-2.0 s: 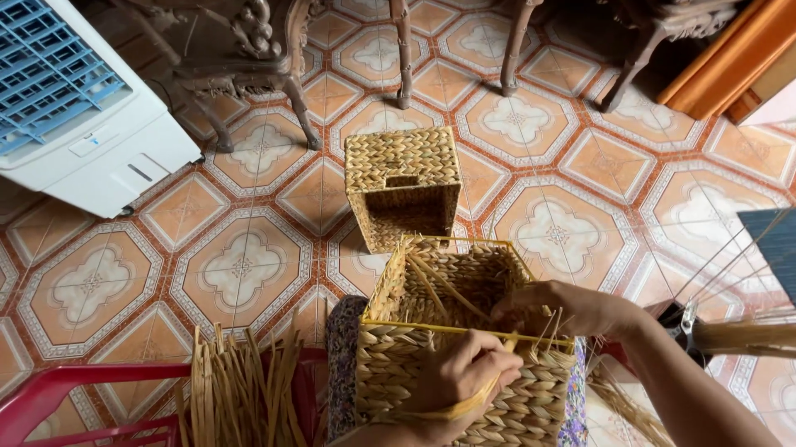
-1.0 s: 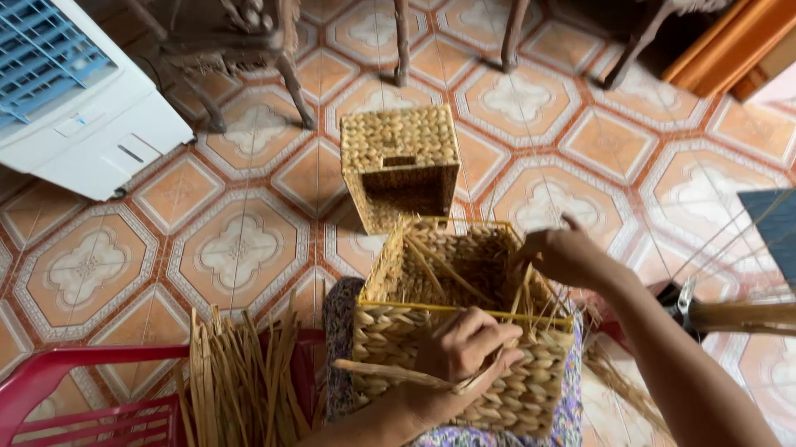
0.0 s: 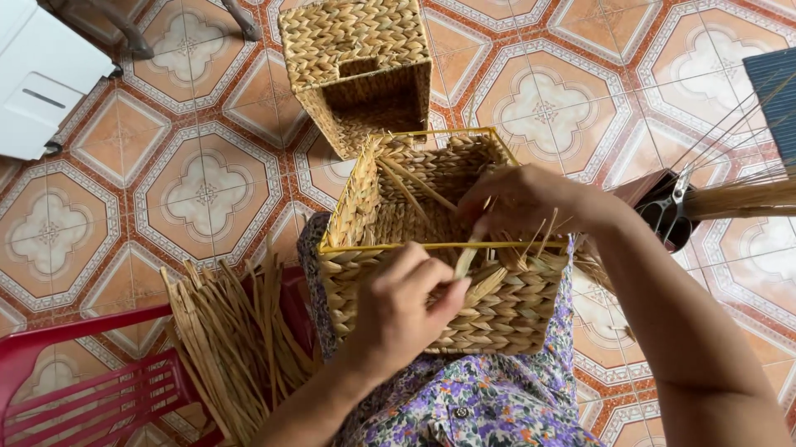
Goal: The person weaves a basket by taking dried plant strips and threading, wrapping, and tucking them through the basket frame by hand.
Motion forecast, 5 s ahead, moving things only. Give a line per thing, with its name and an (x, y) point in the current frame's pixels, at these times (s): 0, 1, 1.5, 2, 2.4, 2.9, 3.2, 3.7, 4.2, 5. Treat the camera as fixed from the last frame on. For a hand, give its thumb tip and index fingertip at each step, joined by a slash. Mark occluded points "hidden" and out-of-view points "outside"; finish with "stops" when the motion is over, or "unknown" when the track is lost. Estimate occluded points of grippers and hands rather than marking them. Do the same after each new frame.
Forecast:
woven basket with yellow wire rim: (442, 246) (428, 244) (428, 244) (439, 237) (438, 238) (435, 242) (434, 244) (433, 247) (433, 250) (431, 262)
long dried plant strip: (468, 257) (560, 176) (613, 129) (636, 265) (616, 274) (574, 278) (563, 282) (532, 275) (525, 276) (523, 281)
long dried plant strip: (488, 283) (488, 283) (488, 283) (473, 262) (343, 318) (341, 334) (337, 336) (345, 301) (368, 300) (441, 233)
right hand: (480, 229)/(465, 222) (475, 266)/(515, 197) (664, 223)/(647, 229) outside outside/(785, 312) (659, 312)/(625, 328) (643, 314)/(609, 327) (624, 309)/(622, 333) (460, 245)/(425, 242) (473, 220)/(467, 213)

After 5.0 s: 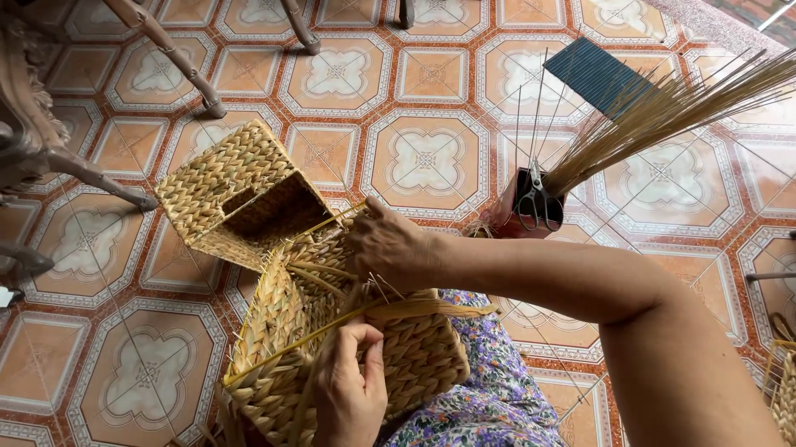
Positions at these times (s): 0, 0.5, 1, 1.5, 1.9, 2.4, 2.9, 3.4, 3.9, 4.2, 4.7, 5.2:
woven basket with yellow wire rim: (346, 329) (346, 329) (345, 331) (346, 327) (346, 325) (349, 309) (346, 323) (354, 312) (356, 309) (360, 308) (363, 309) (337, 307)
long dried plant strip: (429, 308) (429, 312) (426, 307) (428, 304) (428, 309) (427, 298) (457, 328) (454, 349) (454, 347) (454, 351) (456, 353) (434, 339)
long dried plant strip: (352, 298) (356, 291) (348, 268) (343, 238) (387, 194) (416, 210) (424, 221) (421, 235) (402, 308) (404, 310) (397, 322) (418, 231)
left hand: (377, 344)/(369, 339) (376, 344)/(370, 339) (380, 345)/(375, 338) (385, 346)/(381, 333) (383, 347)/(381, 334) (377, 319)/(369, 308) (395, 314)/(390, 292) (391, 335)/(379, 318) (381, 329)/(375, 316) (371, 342)/(366, 329) (374, 339)/(368, 328) (385, 312)/(383, 307)
right hand: (374, 274)/(368, 270) (368, 286)/(359, 269) (348, 259)/(328, 255) (351, 218)/(341, 209) (431, 127)/(394, 101) (427, 276)/(407, 276) (410, 295)/(400, 286) (396, 314)/(389, 310) (387, 309)/(380, 307) (391, 309)/(385, 310) (403, 313)/(393, 306) (437, 285)/(422, 276)

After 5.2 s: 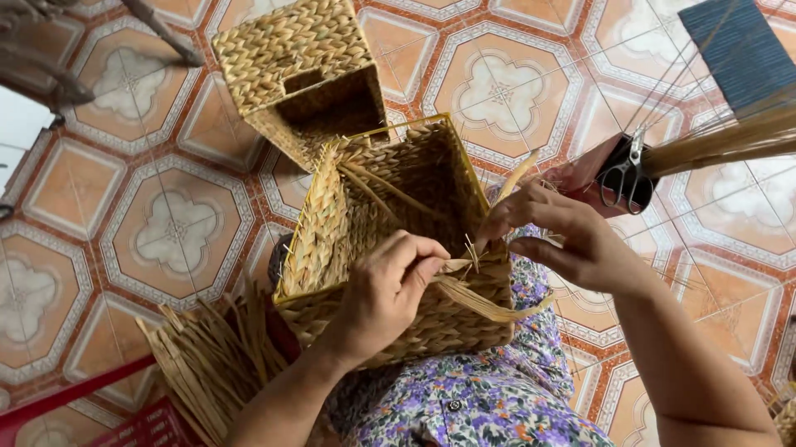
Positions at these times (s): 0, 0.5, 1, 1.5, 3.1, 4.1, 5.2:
long dried plant strip: (491, 309) (496, 295) (495, 299) (497, 293) (504, 291) hidden (509, 280)
long dried plant strip: (510, 186) (506, 179) (510, 173) (504, 192) (565, 243) (515, 236) (516, 251)
left hand: (441, 265)/(440, 258) (476, 276)/(465, 255) (465, 299)/(455, 277) (451, 348)/(443, 302) (462, 267)/(474, 258) (454, 263)/(460, 254) (469, 254)/(467, 247)
right hand: (508, 252)/(493, 237) (503, 262)/(483, 238) (516, 262)/(498, 234) (482, 310)/(465, 265) unknown

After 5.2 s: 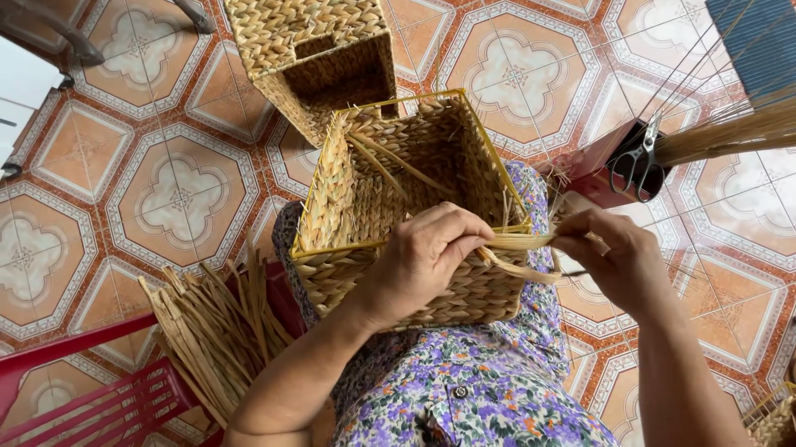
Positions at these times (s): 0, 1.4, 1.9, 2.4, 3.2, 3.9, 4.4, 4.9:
long dried plant strip: (522, 271) (537, 279) (628, 246) (590, 255) (531, 243) (639, 237) (610, 310) (615, 282)
long dried plant strip: (529, 242) (531, 252) hidden hidden (509, 274) hidden hidden hidden
left hand: (482, 242)/(480, 235) (485, 265)/(492, 254) (486, 257)/(490, 246) (505, 253)/(504, 246) (484, 263)/(480, 230) (513, 281)/(511, 261) (497, 295)/(510, 278) (514, 295)/(505, 283)
right hand: (557, 249)/(563, 239) (568, 309)/(558, 307) (528, 276)/(519, 246) (519, 289)/(516, 269) (538, 287)/(541, 267) (758, 205)/(744, 203) (528, 263)/(533, 253) (539, 264)/(538, 247)

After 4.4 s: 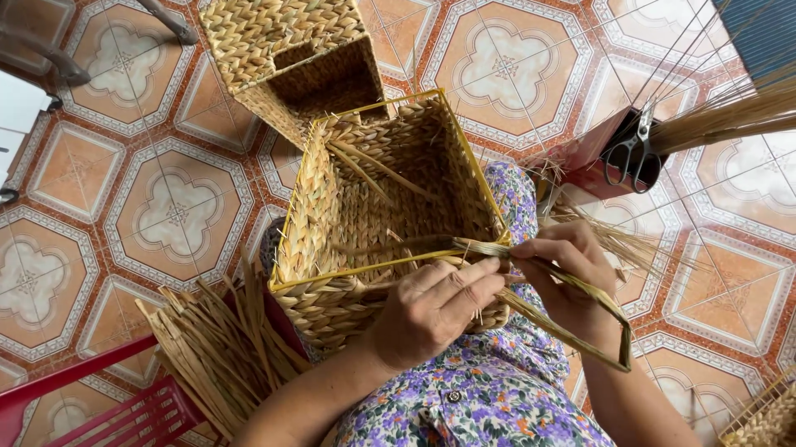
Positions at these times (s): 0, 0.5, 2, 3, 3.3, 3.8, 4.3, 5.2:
woven basket with yellow wire rim: (389, 227) (391, 229) (393, 233) (393, 229) (391, 230) (397, 225) (394, 243) (421, 199)
long dried plant strip: (603, 304) (607, 274) (544, 208) (612, 227) (570, 214) (607, 175) (471, 189) (431, 179)
left hand: (487, 294)/(499, 277) (506, 293)/(495, 281) (503, 308)/(494, 277) (475, 264)/(475, 239) (484, 259)/(485, 236) (538, 256)/(501, 235) (348, 217)/(335, 246) (275, 209)/(272, 192)
right hand: (520, 259)/(524, 249) (532, 259)/(529, 242) (579, 171)/(574, 176) (747, 194)/(751, 171) (606, 221)/(567, 234) (529, 202)/(531, 194) (566, 203)/(563, 185) (537, 245)/(560, 225)

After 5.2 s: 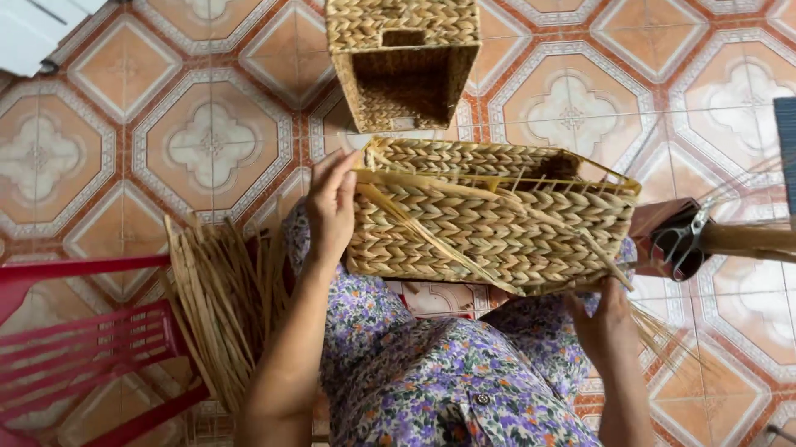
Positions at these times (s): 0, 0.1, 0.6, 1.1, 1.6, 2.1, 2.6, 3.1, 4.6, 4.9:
long dried plant strip: (510, 202) (511, 207) (483, 156) (485, 180) (432, 196) (484, 219) (443, 211) (477, 229) (453, 193) (513, 140)
long dried plant strip: (435, 242) (435, 242) (387, 212) (402, 231) (416, 250) (413, 252) (411, 193) hidden (457, 210) (413, 197)
left hand: (354, 178)/(358, 161) (361, 187)/(363, 167) (359, 183)/(356, 182) (374, 181)/(370, 177) (378, 185)/(380, 181) (372, 180)/(374, 179) (390, 191)/(390, 187) (388, 176)/(386, 173) (405, 190)/(403, 184) (399, 180)/(396, 178)
right hand: (573, 297)/(600, 286) (577, 314)/(600, 291) (416, 214)/(410, 192) (375, 199)/(378, 186) (446, 203)/(463, 194) (576, 246)/(577, 228) (434, 189)/(435, 183) (388, 199)/(393, 182) (479, 201)/(471, 193) (431, 204)/(429, 188)

